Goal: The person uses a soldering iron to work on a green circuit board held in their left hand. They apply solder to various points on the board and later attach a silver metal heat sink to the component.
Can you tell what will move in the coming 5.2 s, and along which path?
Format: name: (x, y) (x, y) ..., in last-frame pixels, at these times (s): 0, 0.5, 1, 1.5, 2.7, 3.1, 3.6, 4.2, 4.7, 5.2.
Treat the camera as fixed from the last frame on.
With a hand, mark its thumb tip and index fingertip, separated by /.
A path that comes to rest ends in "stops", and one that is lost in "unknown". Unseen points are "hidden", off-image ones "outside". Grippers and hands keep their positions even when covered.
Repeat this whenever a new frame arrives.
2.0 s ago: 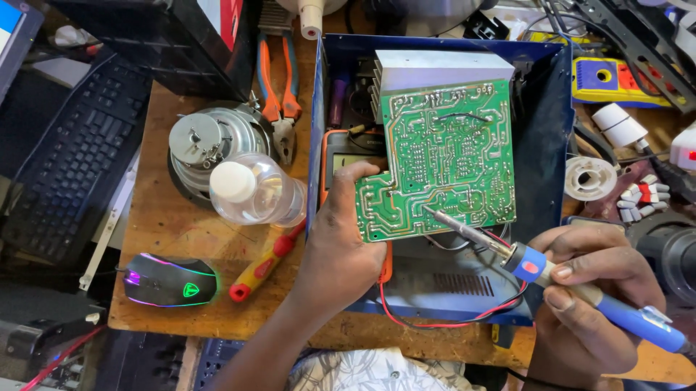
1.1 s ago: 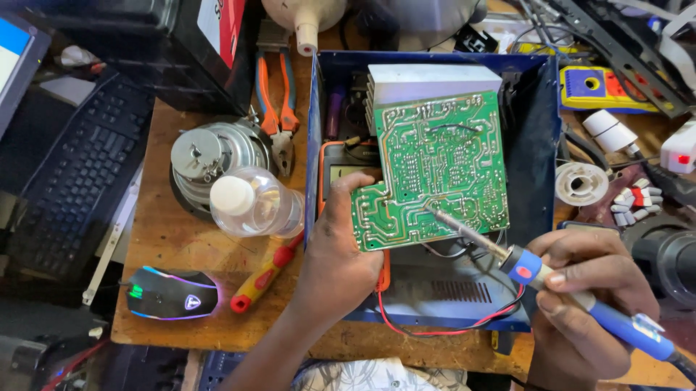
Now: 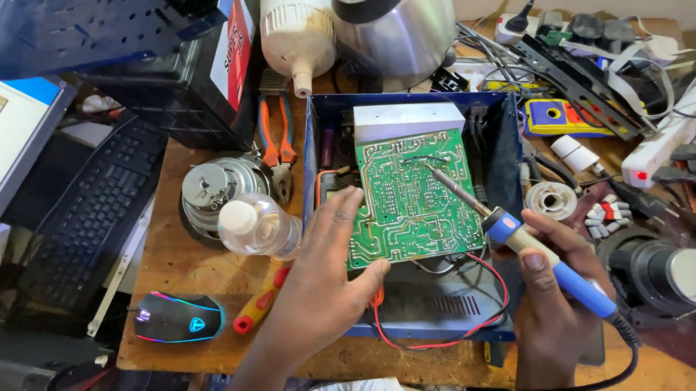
blue-handled soldering iron: (522, 241) (533, 244) (547, 246) (534, 247) (536, 240) (539, 240) (540, 242) (529, 243) stops
left hand: (383, 262)/(359, 191) (404, 246)/(407, 207) (374, 210)/(355, 175) (368, 209)/(363, 177) (362, 221)/(362, 181) stops
right hand: (532, 248)/(537, 217) (555, 252)/(538, 221) (576, 250)/(555, 225) (549, 250)/(545, 233) (530, 261)/(527, 245) (534, 263)/(527, 245) (539, 259)/(531, 245) (521, 261)/(516, 247) stops

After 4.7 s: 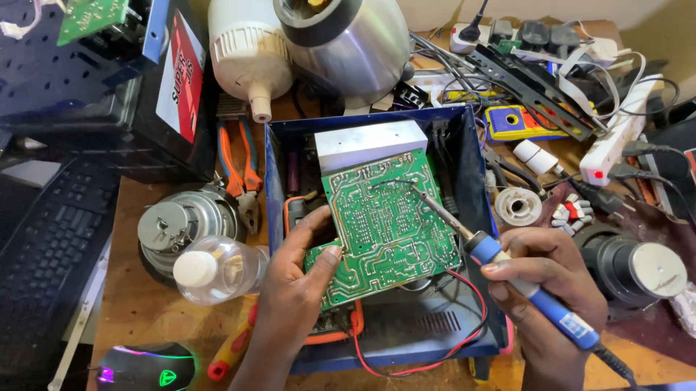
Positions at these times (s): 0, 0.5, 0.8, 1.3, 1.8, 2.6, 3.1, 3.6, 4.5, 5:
blue-handled soldering iron: (501, 265) (502, 265) (500, 267) (499, 263) (499, 258) (487, 257) (485, 261) (475, 269) (502, 252) (505, 254)
right hand: (498, 283)/(491, 269) (497, 284)/(490, 270) (493, 284)/(488, 271) (492, 276)/(488, 265) (490, 277)/(483, 260) (483, 275)/(475, 255) (472, 278)/(468, 262) (459, 283)/(452, 273) (494, 265)/(492, 251) (497, 268)/(496, 254)

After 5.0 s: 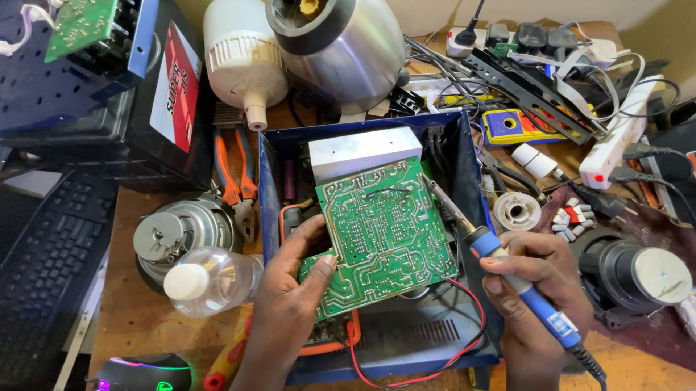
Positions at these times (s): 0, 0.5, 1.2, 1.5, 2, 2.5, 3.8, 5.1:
blue-handled soldering iron: (500, 262) (498, 259) (500, 261) (503, 266) (504, 273) (505, 275) (523, 286) (536, 270)
right hand: (492, 277)/(491, 262) (489, 274)/(487, 257) (492, 273)/(490, 261) (496, 279)/(492, 264) (497, 287)/(493, 276) (493, 286)/(491, 277) (521, 307)/(513, 287) (553, 270)/(538, 262)

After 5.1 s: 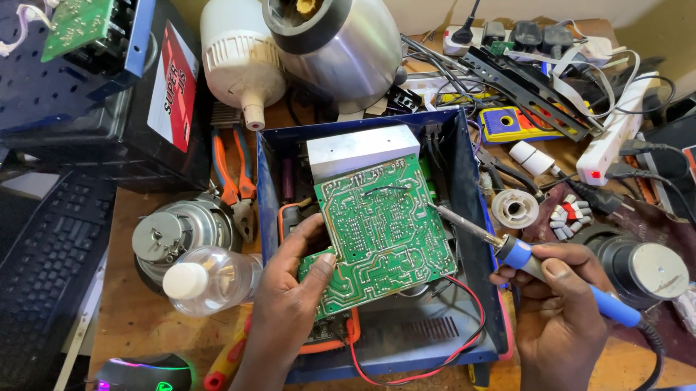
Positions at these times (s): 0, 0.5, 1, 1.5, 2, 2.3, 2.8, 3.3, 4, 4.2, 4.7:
green circuit board with silver heat sink: (376, 219) (376, 219) (376, 220) (377, 219) (376, 222) (380, 219) (372, 234) (370, 230) (366, 222) (371, 224) (379, 223)
blue-handled soldering iron: (534, 266) (531, 269) (530, 268) (528, 266) (548, 256) (643, 298) (623, 326) (641, 330) stops
left hand: (329, 257)/(321, 214) (329, 256)/(321, 214) (330, 256)/(321, 214) (330, 256)/(322, 214) (332, 256)/(332, 215) (345, 275)/(320, 215) (334, 308)/(345, 238) (327, 308)/(335, 229) (341, 304)/(333, 219) (333, 302)/(332, 221) (339, 298)/(333, 221)
right hand: (551, 265)/(536, 258) (545, 279)/(536, 267) (548, 276)/(542, 266) (545, 273)/(544, 265) (574, 269)/(559, 245) (637, 303)/(643, 281) (639, 374)/(624, 320) (577, 324)/(568, 289) (482, 212)/(478, 183) (491, 214)/(481, 181) (519, 184)/(501, 170)

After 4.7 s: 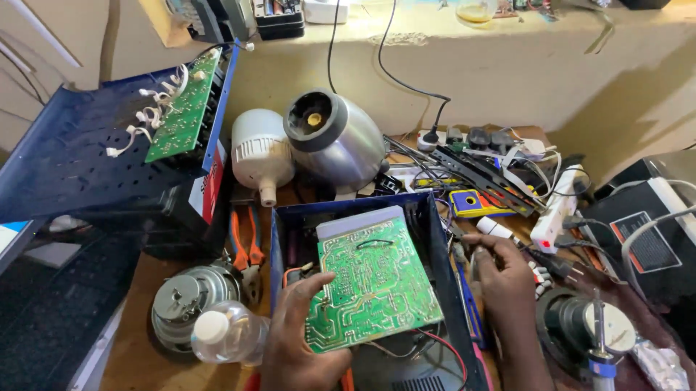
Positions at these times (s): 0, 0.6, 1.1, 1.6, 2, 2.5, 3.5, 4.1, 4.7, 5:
green circuit board with silver heat sink: (370, 280) (397, 285) (406, 289) (414, 262) (399, 234) (409, 237) (408, 240) (405, 235) (412, 226) (412, 226)
white spool of solder wire: hidden hidden hidden (478, 257) (457, 236) (469, 244) (461, 237) (472, 234) (411, 262) (373, 262)
left hand: (336, 348)/(332, 278) (356, 358)/(375, 290) (368, 258)/(350, 229) (374, 228)/(348, 205) (374, 202)/(359, 170) (381, 214)/(366, 175) (370, 215)/(372, 191) (359, 224)/(365, 219) (419, 258)/(418, 225) (388, 258)/(380, 237)
right hand: (481, 251)/(467, 241) (446, 232)/(434, 224) (449, 236)/(450, 212) (457, 238)/(462, 209) (442, 198)/(439, 171) (451, 217)/(453, 182) (452, 198)/(458, 177) (472, 196)/(466, 190) (412, 225)/(394, 217) (396, 237)/(394, 231)

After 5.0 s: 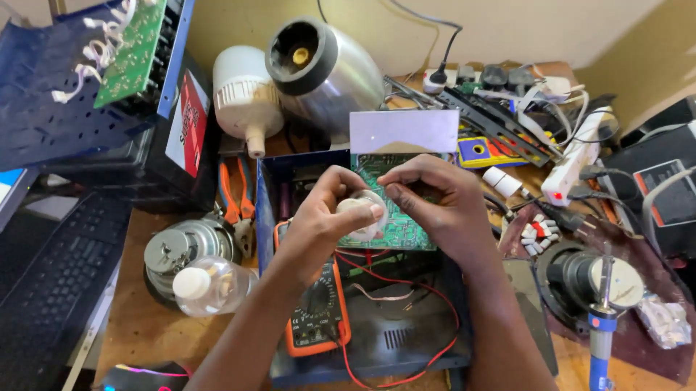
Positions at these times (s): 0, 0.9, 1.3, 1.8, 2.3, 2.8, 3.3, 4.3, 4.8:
white spool of solder wire: (362, 215) (328, 206) (326, 182) (321, 196) (319, 194) (323, 195) (325, 194) (330, 191) hidden
left hand: (378, 210)/(370, 187) (347, 203)/(352, 197) (345, 183)/(341, 184) (338, 199)/(337, 201) (337, 194)/(328, 200) (339, 194)/(334, 200) (339, 196)/(331, 197) (346, 191)/(343, 193) (346, 192)/(343, 192)
right hand: (385, 187)/(383, 181) (387, 192)/(380, 187) (472, 147)/(476, 133) (455, 139)/(459, 129) (449, 142)/(455, 129) (449, 141)/(455, 128) (448, 142)/(456, 127) (633, 333)/(626, 308) (600, 352)/(628, 343)

